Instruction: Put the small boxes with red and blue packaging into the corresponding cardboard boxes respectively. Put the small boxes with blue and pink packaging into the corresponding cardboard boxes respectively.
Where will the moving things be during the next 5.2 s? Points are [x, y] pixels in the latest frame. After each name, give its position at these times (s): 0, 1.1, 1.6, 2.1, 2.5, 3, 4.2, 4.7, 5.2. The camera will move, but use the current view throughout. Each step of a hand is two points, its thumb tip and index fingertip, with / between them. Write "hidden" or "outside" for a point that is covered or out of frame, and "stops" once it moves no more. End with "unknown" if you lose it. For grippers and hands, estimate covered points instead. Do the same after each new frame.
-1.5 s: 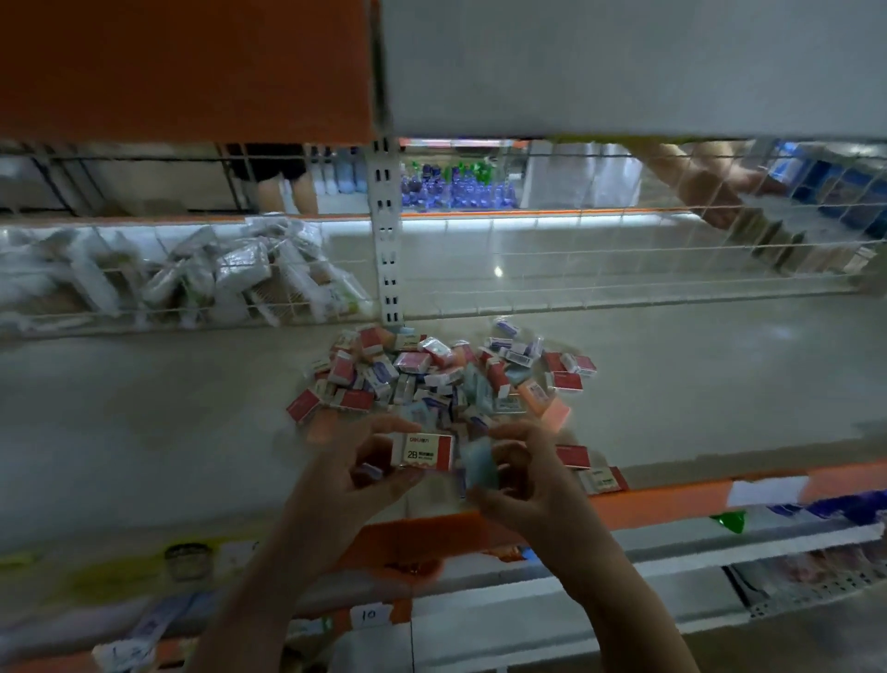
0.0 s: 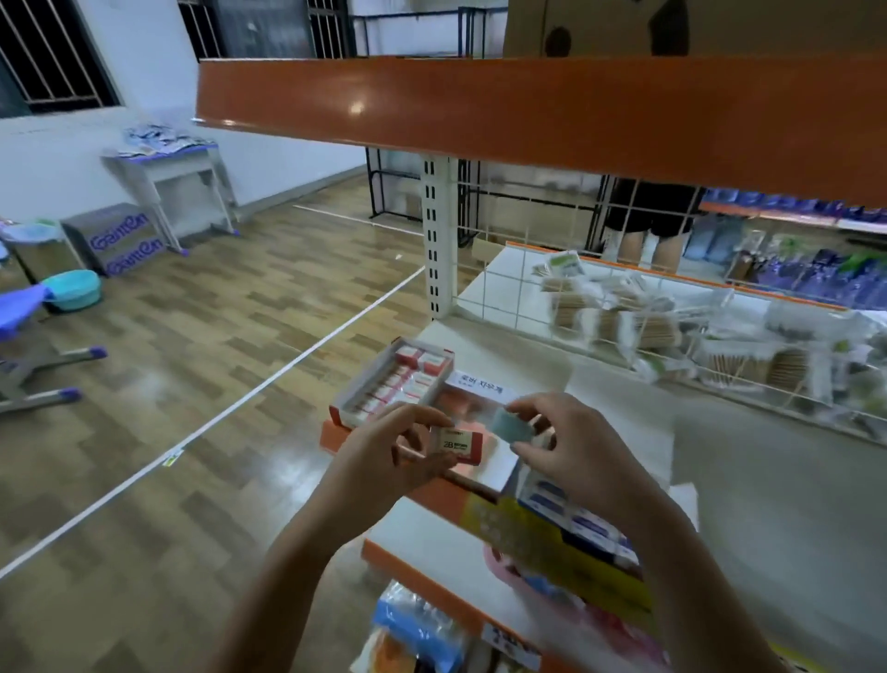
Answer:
red and white boxed eraser: [459, 444] [399, 359] [449, 376] [484, 395] [401, 362] hidden hidden hidden hidden
light blue eraser: [510, 426] [479, 415] hidden hidden hidden hidden hidden hidden hidden
left hand: [451, 465]/[454, 427] [396, 372]/[400, 345] [442, 386]/[456, 361] [480, 405]/[490, 376] [405, 369]/[406, 348] [431, 368]/[434, 360] outside outside outside
right hand: [508, 439]/[499, 404] [488, 422]/[478, 401] [497, 407]/[497, 396] [544, 409]/[546, 393] [438, 385]/[446, 377] [411, 387]/[424, 392] outside outside outside

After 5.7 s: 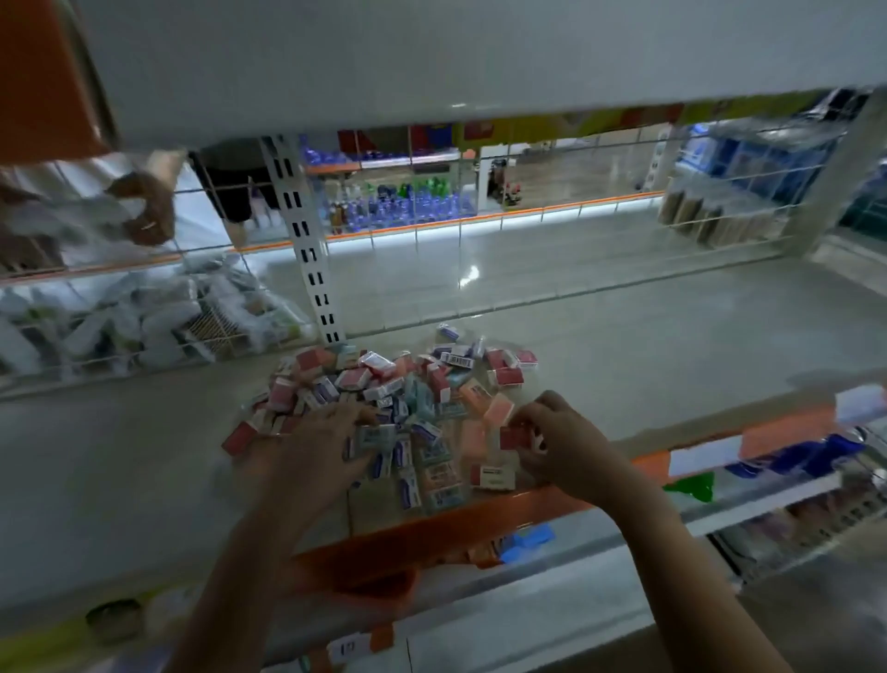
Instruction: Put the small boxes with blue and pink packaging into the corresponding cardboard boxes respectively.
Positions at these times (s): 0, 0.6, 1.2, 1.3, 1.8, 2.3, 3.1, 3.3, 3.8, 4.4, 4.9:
light blue eraser: [374, 438] [449, 457] [458, 459] [452, 461] [295, 524] outside outside outside outside outside outside
red and white boxed eraser: [517, 438] [521, 439] [506, 451] [499, 456] [354, 497] outside outside outside outside outside outside
left hand: [377, 448]/[377, 419] [430, 448]/[448, 436] [464, 486]/[467, 441] [461, 487]/[462, 445] [308, 543]/[306, 507] outside outside outside outside outside outside
right hand: [510, 443]/[503, 417] [539, 422]/[518, 444] [528, 431]/[503, 440] [521, 437]/[498, 450] [356, 523]/[357, 478] outside outside outside outside outside outside

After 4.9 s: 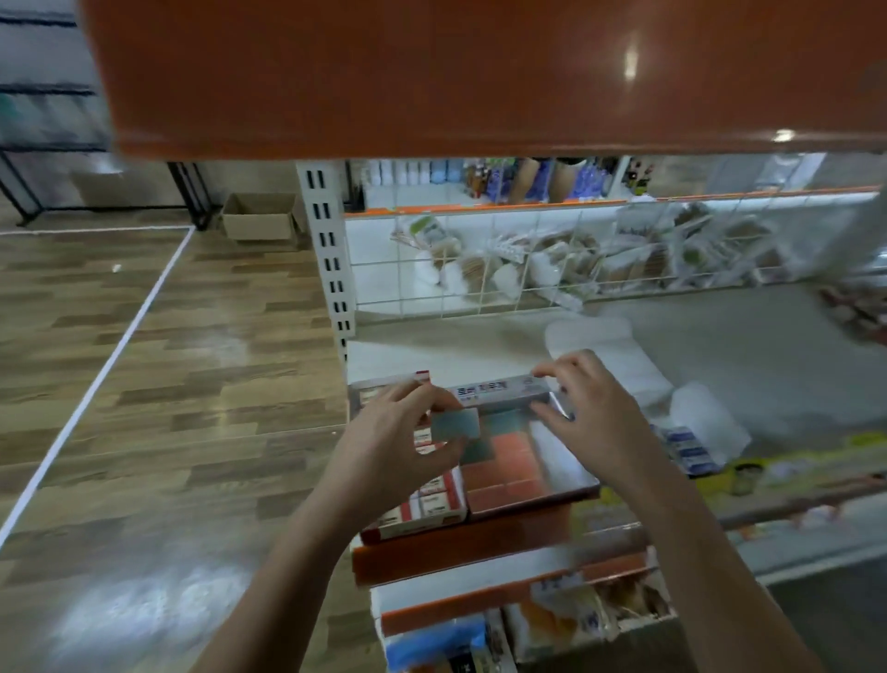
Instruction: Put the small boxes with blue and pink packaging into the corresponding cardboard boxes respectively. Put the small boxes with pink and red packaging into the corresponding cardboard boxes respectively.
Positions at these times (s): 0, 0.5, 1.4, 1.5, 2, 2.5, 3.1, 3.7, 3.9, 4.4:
light blue eraser: [456, 425] [561, 451] [564, 479] [565, 482] hidden hidden hidden hidden hidden hidden
left hand: [470, 440]/[467, 400] [583, 454]/[565, 437] [579, 454]/[556, 452] [582, 429]/[564, 426] [833, 438]/[807, 399] outside outside outside outside outside
right hand: [529, 401]/[528, 369] [594, 431]/[594, 431] [594, 430]/[591, 433] [601, 418]/[599, 421] [822, 431]/[821, 391] outside outside outside outside outside

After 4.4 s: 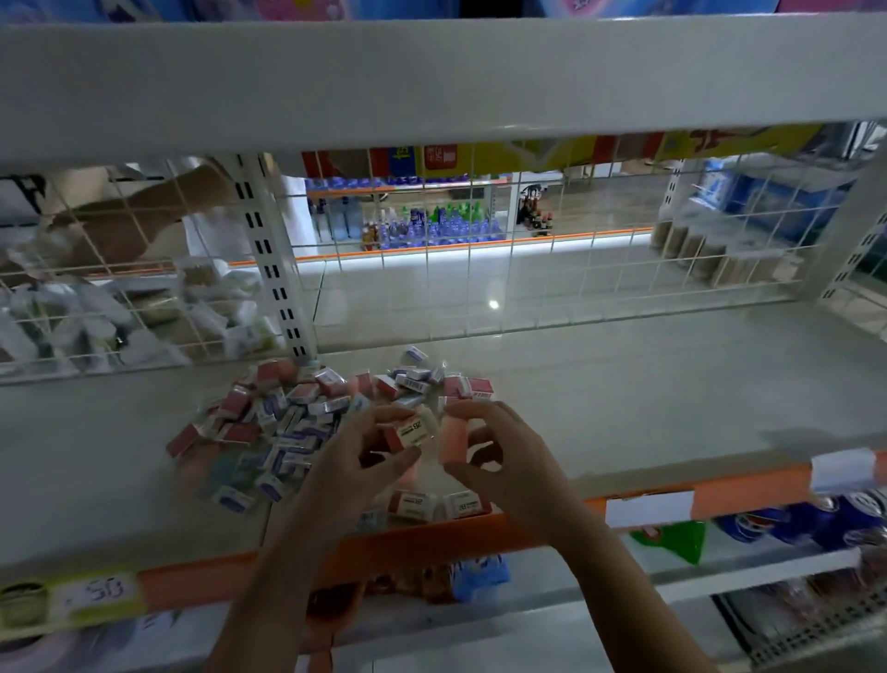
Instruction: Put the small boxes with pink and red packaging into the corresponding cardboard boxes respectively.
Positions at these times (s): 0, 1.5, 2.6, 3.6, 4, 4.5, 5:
red and white boxed eraser: [409, 433] [437, 452] [91, 516] outside outside outside outside
pink eraser: [453, 438] [477, 448] [170, 492] outside outside outside outside
left hand: [416, 455]/[414, 417] [432, 443]/[435, 421] [100, 547]/[76, 502] outside outside outside outside
right hand: [442, 465]/[442, 412] [477, 461]/[473, 421] [177, 518]/[159, 477] outside outside outside outside

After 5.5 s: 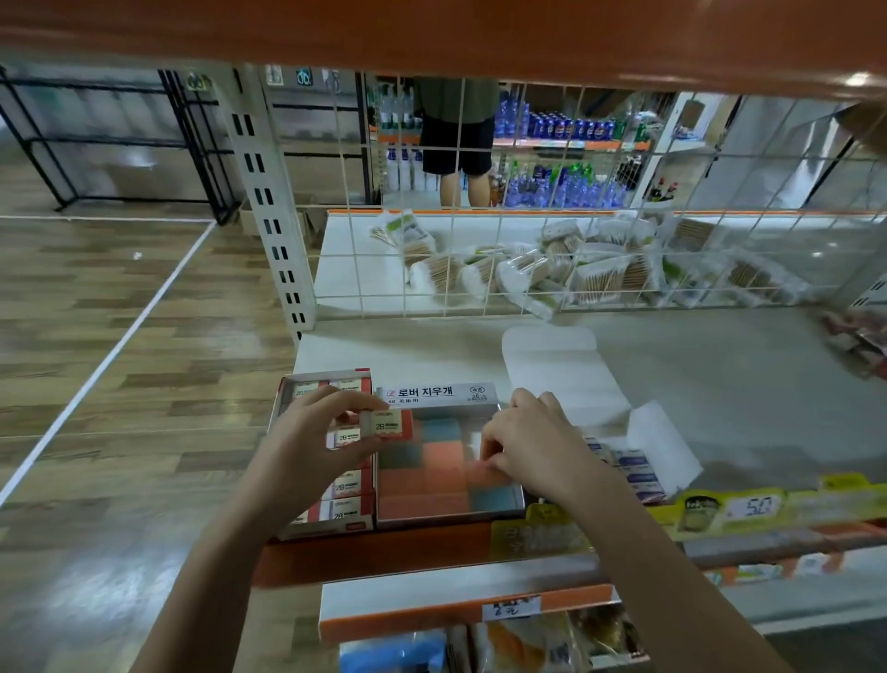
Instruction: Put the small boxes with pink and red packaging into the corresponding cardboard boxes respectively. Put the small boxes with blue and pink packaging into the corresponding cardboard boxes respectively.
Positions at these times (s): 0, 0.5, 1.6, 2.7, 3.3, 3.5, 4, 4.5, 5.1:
red and white boxed eraser: [389, 423] [337, 430] hidden hidden hidden hidden hidden hidden hidden
left hand: [382, 445]/[389, 409] [346, 445]/[345, 414] [860, 423]/[837, 384] outside outside outside outside outside outside
right hand: [476, 444]/[469, 447] [380, 438]/[395, 437] [846, 440]/[839, 413] outside outside outside outside outside outside

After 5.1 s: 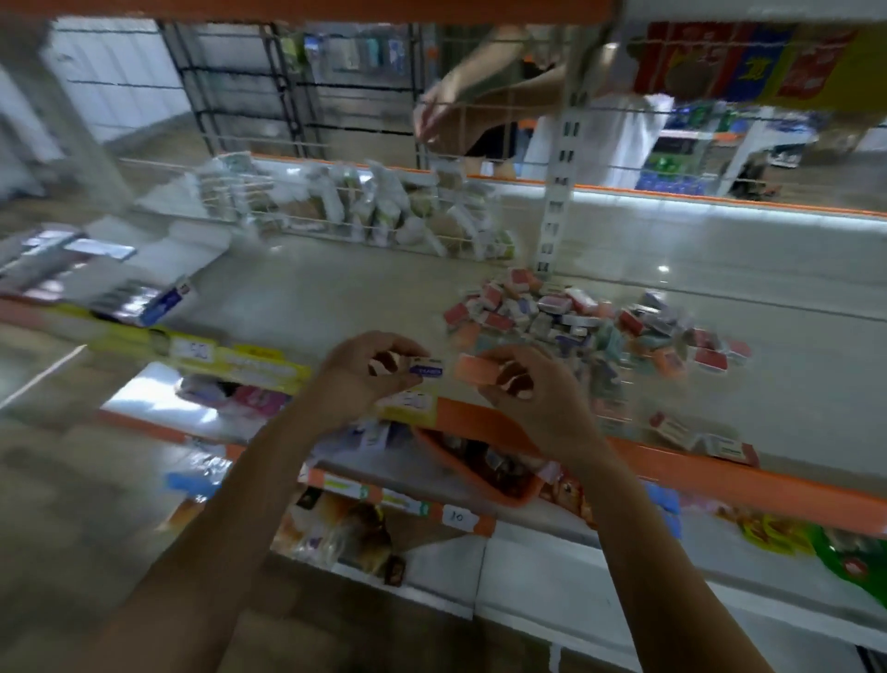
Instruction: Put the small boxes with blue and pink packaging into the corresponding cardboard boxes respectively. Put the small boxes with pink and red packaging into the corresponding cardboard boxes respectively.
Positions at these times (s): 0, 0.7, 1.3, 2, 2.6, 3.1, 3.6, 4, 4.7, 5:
blue and white boxed eraser: [424, 368] outside outside [32, 235] [47, 223] [137, 259] [174, 286] hidden hidden hidden
pink eraser: [478, 370] [40, 347] [24, 249] [99, 274] [98, 278] [98, 278] [98, 278] [98, 278] hidden hidden
left hand: [419, 377]/[426, 356] outside outside [33, 241]/[28, 223] [48, 230]/[47, 214] [136, 264]/[139, 254] [177, 281]/[185, 278] [174, 286]/[188, 286] [168, 246]/[186, 256] [245, 313]/[279, 295]
right hand: [479, 383]/[479, 354] [46, 362]/[55, 335] [32, 260]/[30, 241] [96, 279]/[109, 271] [92, 247]/[104, 249] [187, 270]/[206, 271] [195, 282]/[205, 292] [191, 279]/[201, 288] [203, 275]/[217, 271] [281, 321]/[306, 300]

